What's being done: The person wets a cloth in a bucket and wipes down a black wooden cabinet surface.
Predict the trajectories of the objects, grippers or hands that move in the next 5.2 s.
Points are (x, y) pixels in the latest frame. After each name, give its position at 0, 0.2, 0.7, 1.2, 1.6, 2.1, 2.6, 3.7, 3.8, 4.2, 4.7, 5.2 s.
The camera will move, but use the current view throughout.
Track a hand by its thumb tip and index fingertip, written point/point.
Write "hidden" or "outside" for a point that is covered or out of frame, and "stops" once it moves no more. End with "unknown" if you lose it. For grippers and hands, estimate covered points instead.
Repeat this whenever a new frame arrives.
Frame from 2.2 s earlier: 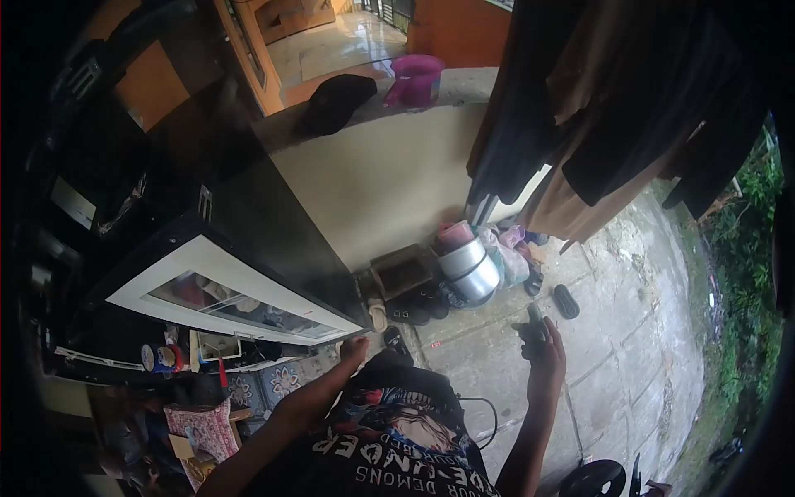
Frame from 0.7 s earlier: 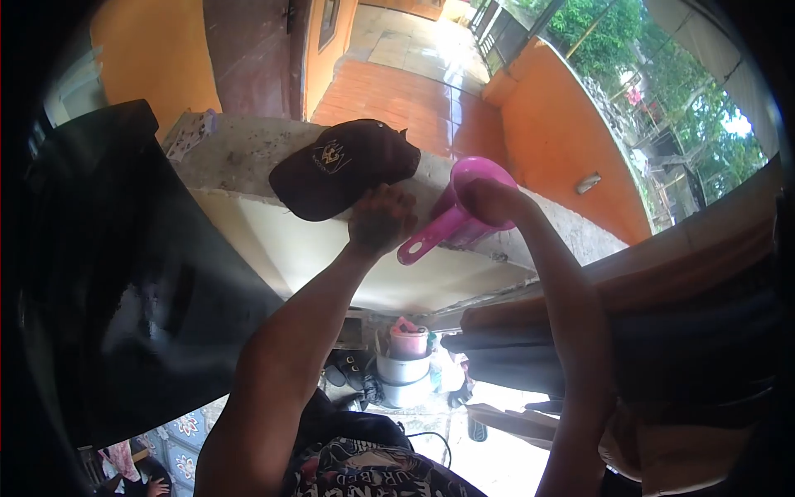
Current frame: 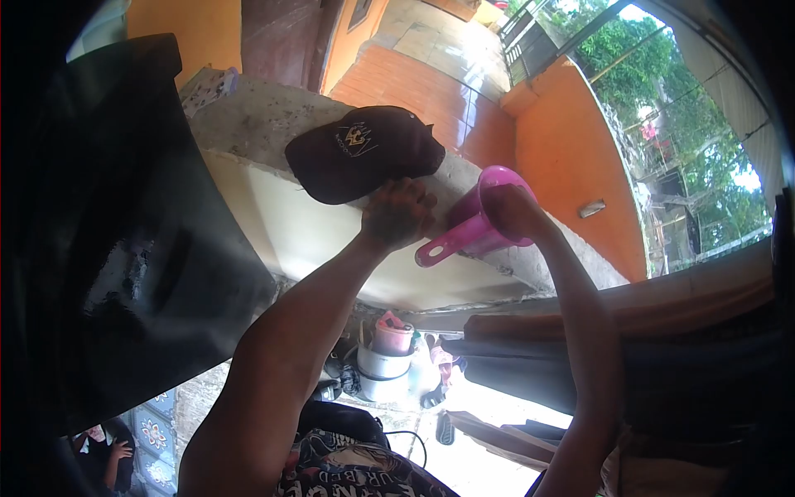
right hand: (488, 204)/(480, 204) (488, 204)/(488, 202) (485, 205)/(479, 202) (504, 216)/(492, 195) (498, 214)/(502, 195) (491, 192)/(490, 192) (493, 220)/(487, 200) (503, 187)/(502, 191) (499, 187)/(497, 190) (493, 200)/(495, 196) (485, 202)/(482, 197) (491, 186)/(502, 198)

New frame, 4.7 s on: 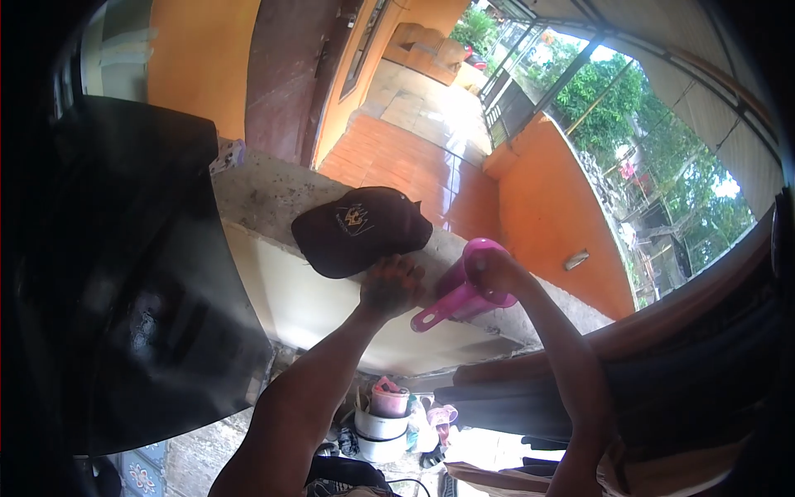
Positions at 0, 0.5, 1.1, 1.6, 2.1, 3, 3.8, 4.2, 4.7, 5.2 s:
light blue-green cloth: (478, 263) (482, 256) hidden hidden hidden hidden (506, 304) outside outside outside
left hand: (418, 283)/(414, 276) (418, 284)/(414, 277) (419, 282)/(415, 277) (418, 284)/(415, 277) (418, 284)/(413, 278) (414, 280)/(416, 276) (420, 284)/(418, 277) (413, 293)/(415, 287) (286, 474)/(284, 470) outside/(215, 494)
right hand: (470, 271)/(467, 267) (473, 257)/(484, 266) (458, 270)/(453, 268) (474, 250)/(480, 260) (480, 245)/(482, 258) (476, 258)/(482, 253) (515, 300)/(506, 270) outside/(378, 491) outside outside

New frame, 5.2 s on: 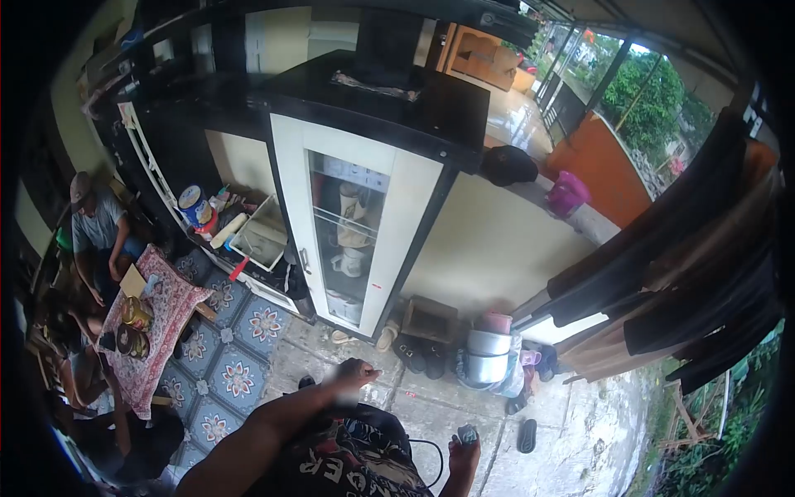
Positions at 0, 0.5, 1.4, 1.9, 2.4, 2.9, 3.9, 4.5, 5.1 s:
light blue-green cloth: (467, 435) (352, 347) (294, 257) (284, 278) (237, 291) (218, 209) (253, 95) (209, 89) (201, 91)
left hand: (381, 373)/(368, 377) (261, 337)/(261, 345) (148, 143)/(150, 119) (143, 146)/(144, 125) (109, 169)/(104, 155) (177, 152)/(176, 140) (167, 105)/(170, 95) (172, 87)/(182, 72) (168, 108)/(203, 77)
right hand: (474, 429)/(467, 428) (349, 357)/(359, 341) (290, 263)/(301, 252) (274, 280)/(291, 277) (227, 295)/(238, 300) (220, 203)/(222, 218) (240, 109)/(252, 102) (197, 101)/(211, 94) (189, 102)/(203, 98)

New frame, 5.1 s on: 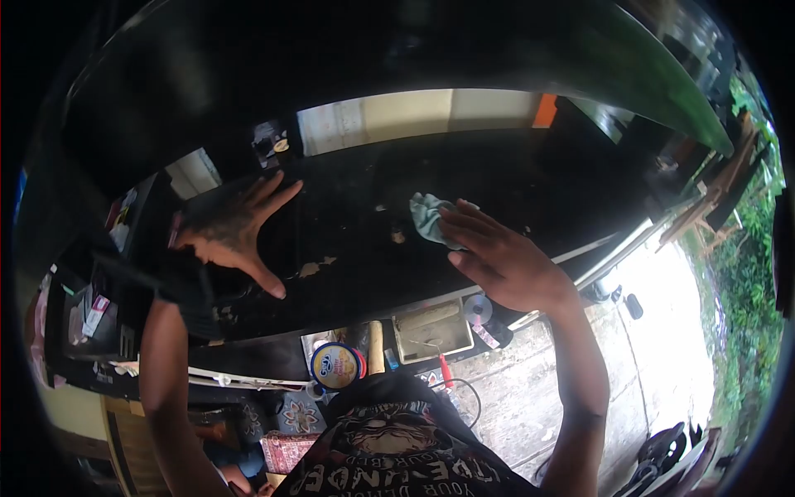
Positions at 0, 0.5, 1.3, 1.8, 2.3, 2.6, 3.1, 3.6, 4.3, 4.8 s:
light blue-green cloth: (432, 217) (440, 216) (496, 198) stops
black smartphone: (258, 236) (277, 220) (218, 245) (217, 253) (216, 254) (229, 253) (226, 260) (226, 255) (297, 230) (282, 244)
left hand: (275, 301)/(290, 185) (286, 280)/(297, 173) (228, 280)/(202, 196) (224, 295)/(209, 213) (231, 274)/(204, 216) (217, 263)/(183, 219) (189, 242)/(171, 205) (204, 236)/(194, 203) (304, 266)/(286, 220) (283, 240)/(253, 195)
right hand: (453, 259)/(447, 229) (466, 251)/(454, 223) (518, 228)/(510, 205) (519, 229)/(513, 205) (518, 233)/(510, 208) stops

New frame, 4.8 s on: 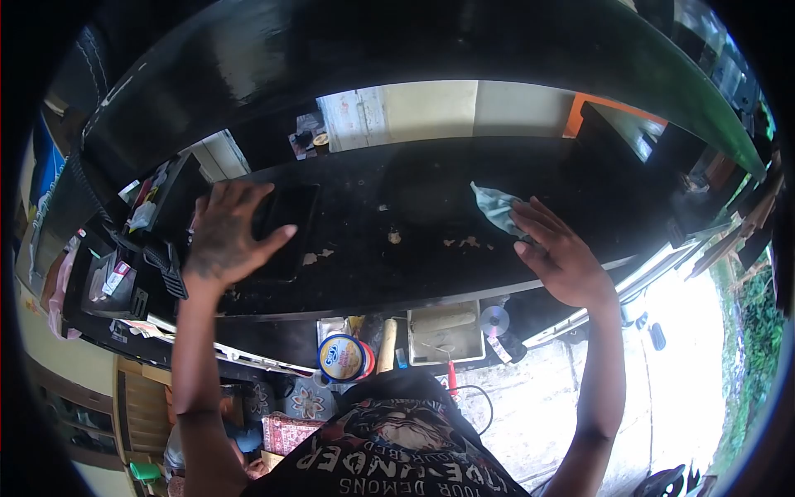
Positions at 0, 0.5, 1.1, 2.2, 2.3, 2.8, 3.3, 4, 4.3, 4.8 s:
light blue-green cloth: (498, 207) (500, 208) (499, 209) (481, 206) (517, 194) (493, 170) (450, 209) (360, 151) (366, 262) (552, 178)
black smartphone: (286, 231) (286, 231) (286, 231) (257, 245) (235, 245) stops
left hand: (285, 230)/(264, 187) (267, 202)/(242, 191) (263, 181)/(242, 168) (290, 205)/(274, 181) (275, 209)/(259, 186) (267, 210)/(245, 184) (328, 272)/(314, 228) (317, 270)/(314, 235) stops
right hand: (517, 247)/(517, 218) (519, 247)/(517, 218) (518, 248)/(517, 217) (485, 245)/(485, 208) (522, 224)/(525, 197) (491, 197)/(491, 173) (473, 260)/(457, 223) (350, 184)/(358, 157) (390, 320)/(369, 264) (541, 213)/(554, 182)

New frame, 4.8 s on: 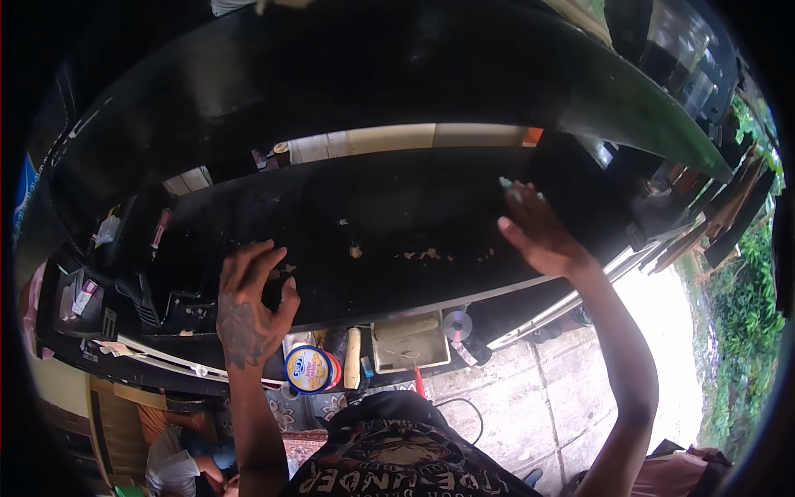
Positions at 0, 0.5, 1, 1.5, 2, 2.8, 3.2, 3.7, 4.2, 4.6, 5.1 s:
light blue-green cloth: (512, 188) (531, 179) (545, 173) (432, 240) (519, 251) (371, 152) (445, 160) hidden hidden hidden hidden
left hand: (283, 285)/(278, 252) (282, 288)/(277, 253) (283, 287)/(280, 255) (294, 296)/(292, 261) (294, 303)/(298, 264) (288, 292)/(287, 260) (322, 274)/(316, 241) (355, 261)/(344, 235) (347, 263)/(331, 238) (342, 263)/(326, 239) (340, 263)/(326, 240)
right hand: (501, 223)/(514, 191) (414, 162)/(431, 146) (533, 185)/(546, 172) (380, 299)/(427, 246) (532, 279)/(524, 250) (331, 172)/(364, 148) (431, 186)/(441, 158) (554, 193)/(547, 186) (563, 184)/(565, 178) (612, 271)/(614, 272) (559, 204)/(557, 198)

